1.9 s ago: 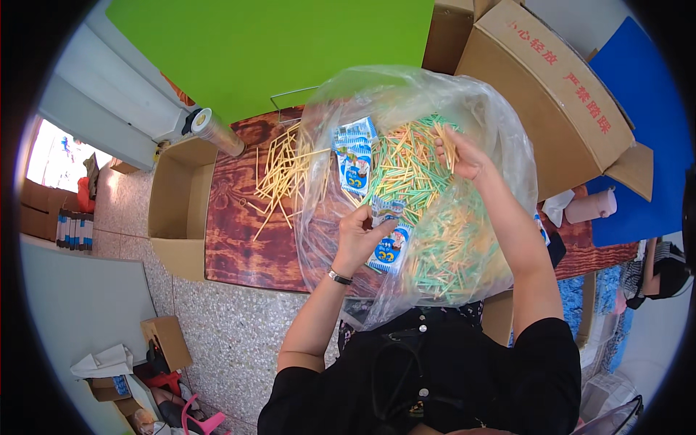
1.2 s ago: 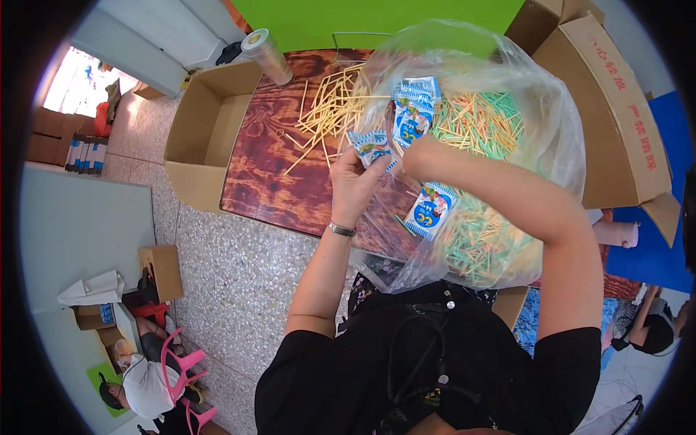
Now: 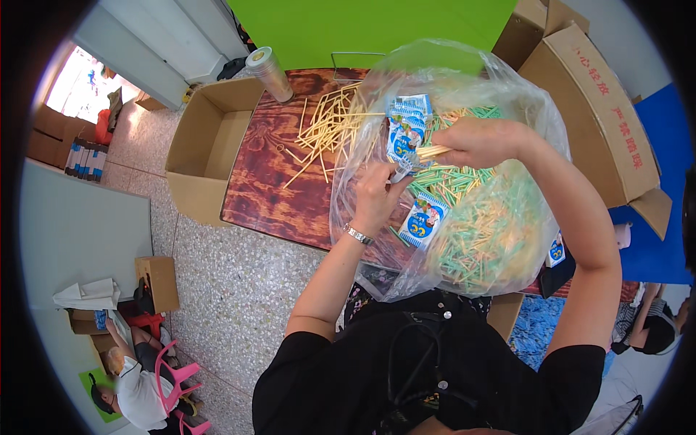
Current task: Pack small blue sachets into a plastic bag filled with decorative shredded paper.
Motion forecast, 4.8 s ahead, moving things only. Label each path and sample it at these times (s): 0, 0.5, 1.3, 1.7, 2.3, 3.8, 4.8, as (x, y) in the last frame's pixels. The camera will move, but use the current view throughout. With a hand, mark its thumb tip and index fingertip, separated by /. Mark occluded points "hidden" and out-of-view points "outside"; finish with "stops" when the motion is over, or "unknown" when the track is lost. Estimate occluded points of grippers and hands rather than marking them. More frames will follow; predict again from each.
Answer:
blue and white sachet: (401, 169) (404, 170) (414, 169) (426, 166) (427, 166) (411, 141) (411, 141)
blue and white sachet: (422, 221) (422, 221) (422, 221) (422, 221) (422, 221) (421, 221) (444, 179)
left hand: (409, 180)/(398, 170) (410, 179)/(399, 171) (419, 176)/(411, 165) (433, 172)/(426, 160) (433, 174)/(428, 161) (405, 173)/(399, 164) (428, 191)/(420, 192)
right hand: (439, 163)/(444, 155) (445, 165)/(448, 155) (455, 157)/(451, 149) (455, 160)/(426, 124) (443, 148)/(434, 137) (433, 208)/(435, 196) (447, 180)/(446, 171)

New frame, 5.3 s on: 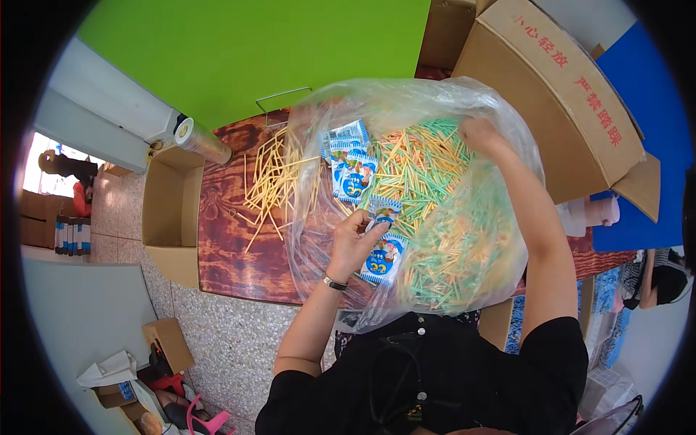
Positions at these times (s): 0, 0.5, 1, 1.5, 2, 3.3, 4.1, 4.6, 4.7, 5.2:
blue and white sachet: (383, 213) (389, 215) (392, 217) (391, 218) (390, 221) (291, 221) (314, 222) (329, 230) (332, 227) (335, 229)
bunch of green and yellow sticks: hidden hidden hidden hidden (468, 151) (350, 219) (353, 212) (347, 207) (350, 213) (344, 219)
left hand: (382, 227)/(377, 226) (390, 228)/(378, 233) (390, 231)/(383, 231) (392, 231)/(377, 235) (389, 233)/(379, 237) (310, 221)/(307, 210) (325, 228)/(318, 230) (341, 234)/(327, 231) (343, 233)/(329, 230) (350, 232)/(337, 221)
right hand: (467, 137)/(466, 132) (471, 159)/(469, 144) (463, 162)/(470, 150) (458, 152)/(468, 147) (459, 132)/(453, 139) (364, 238)/(359, 227) (362, 232)/(366, 229) (357, 224)/(362, 206) (360, 225)/(364, 207) (369, 227)/(360, 199)

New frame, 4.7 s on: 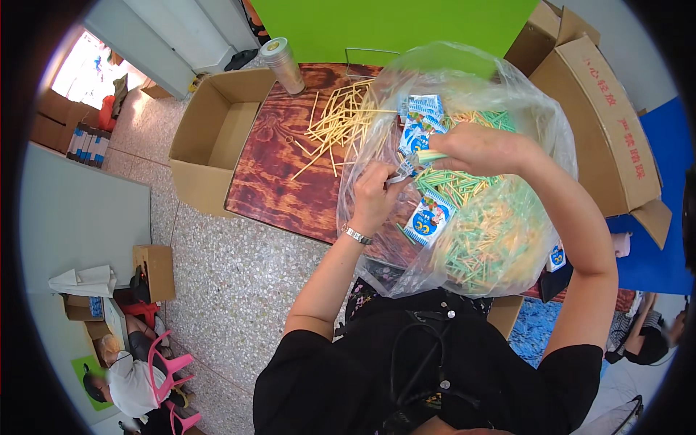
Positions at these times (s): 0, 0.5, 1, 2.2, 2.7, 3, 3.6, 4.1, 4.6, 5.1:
blue and white sachet: (403, 169) (409, 168) (413, 167) (419, 140) stops
blue and white sachet: (430, 217) (430, 217) (430, 217) (435, 206) (455, 191) (455, 188) (454, 190) (454, 190) (450, 189) (445, 186)
left hand: (405, 181)/(395, 173) (414, 180)/(409, 164) (419, 180)/(415, 160) (428, 200)/(426, 190) (452, 205)/(432, 203) (454, 206)/(435, 202) (456, 207)/(441, 204) (456, 205)/(441, 204) (452, 204)/(436, 204) (446, 203)/(427, 202)
right hand: (438, 167)/(443, 154) (444, 172)/(442, 147) (435, 166)/(427, 151) (454, 196)/(451, 189) (468, 189)/(465, 177) (525, 163)/(526, 157) (519, 187)/(527, 184) (512, 181)/(520, 179) (523, 163)/(521, 162) (524, 161)/(515, 155)

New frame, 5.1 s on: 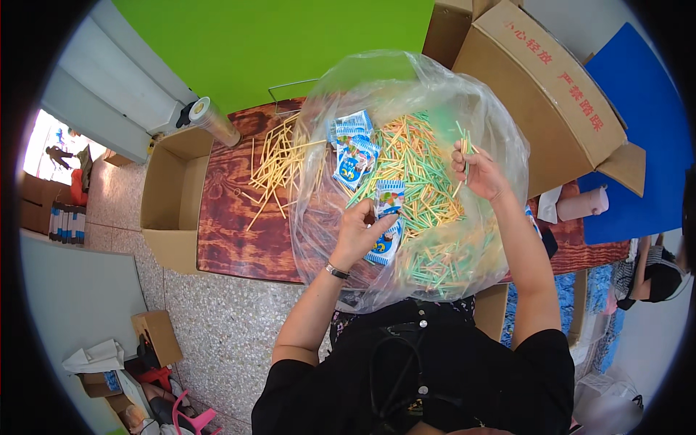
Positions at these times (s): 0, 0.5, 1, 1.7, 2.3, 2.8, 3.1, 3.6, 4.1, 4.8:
blue and white sachet: (389, 200) (396, 204) (394, 198) (309, 205) (305, 210) (305, 212) (317, 214) (351, 221) (306, 218) (330, 210)
bunch of green and yellow sticks: (464, 154) (447, 156) (390, 156) (363, 193) (347, 215) (355, 198) (359, 186) (352, 168) (348, 213) (356, 190)
left hand: (392, 217)/(374, 221) (399, 222)/(388, 220) (401, 212)/(401, 205) (322, 211)/(318, 207) (319, 215)/(317, 210) (318, 218)/(314, 211) (328, 220)/(322, 217) (358, 229)/(358, 214) (318, 223)/(315, 216) (342, 213)/(331, 209)
right hand: (466, 151)/(455, 148) (447, 137)/(438, 146) (387, 150)/(381, 162) (355, 208)/(354, 203) (355, 220)/(363, 214) (352, 211)/(350, 209) (352, 192)/(358, 202) (340, 180)/(338, 187) (354, 203)/(349, 201) (358, 202)/(361, 191)

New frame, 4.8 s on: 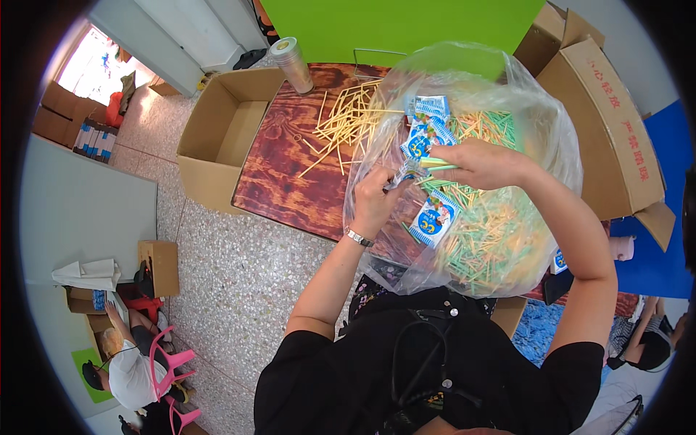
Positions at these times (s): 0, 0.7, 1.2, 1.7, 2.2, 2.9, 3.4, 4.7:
blue and white sachet: (402, 175) (410, 182) (414, 182) (430, 187) (426, 140) stops
blue and white sachet: (434, 220) (434, 220) (434, 220) (434, 220) (434, 220) (439, 209) (457, 199) (447, 193)
left hand: (407, 183)/(399, 176) (402, 183)/(400, 179) (409, 184)/(409, 175) (423, 197)/(425, 180) (411, 164)/(408, 152) (430, 203)/(428, 192) (448, 204)/(437, 203) (444, 205)/(426, 205)
right hand: (436, 174)/(439, 166) (446, 183)/(463, 176) (450, 190)/(461, 168) (445, 187)/(440, 171) (440, 140)/(443, 136) (452, 198)/(457, 190) (463, 197)/(460, 188) (506, 158)/(507, 153)

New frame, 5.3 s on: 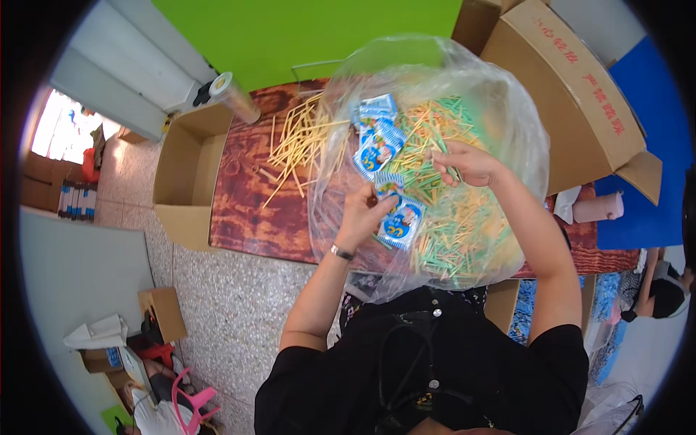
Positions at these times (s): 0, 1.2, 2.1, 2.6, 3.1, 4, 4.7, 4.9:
blue and white sachet: (388, 188) (325, 188) (358, 188) (367, 187) (364, 181) (381, 182) (401, 190) (401, 188)
bunch of green and yellow sticks: (445, 158) (372, 195) (391, 166) (381, 172) hidden hidden hidden hidden
left hand: (394, 198)/(386, 199) (331, 191)/(327, 182) (359, 199)/(348, 191) (369, 194)/(359, 184) (376, 194)/(362, 176) (387, 198)/(380, 178) (414, 198)/(401, 178) (410, 198)/(399, 177)
right hand: (437, 145)/(431, 151) (376, 210)/(381, 207) (390, 183)/(394, 185) (399, 180)/(397, 165) (442, 158)/(445, 153) (457, 148)/(446, 128) (412, 180)/(405, 168) (416, 177)/(409, 155)

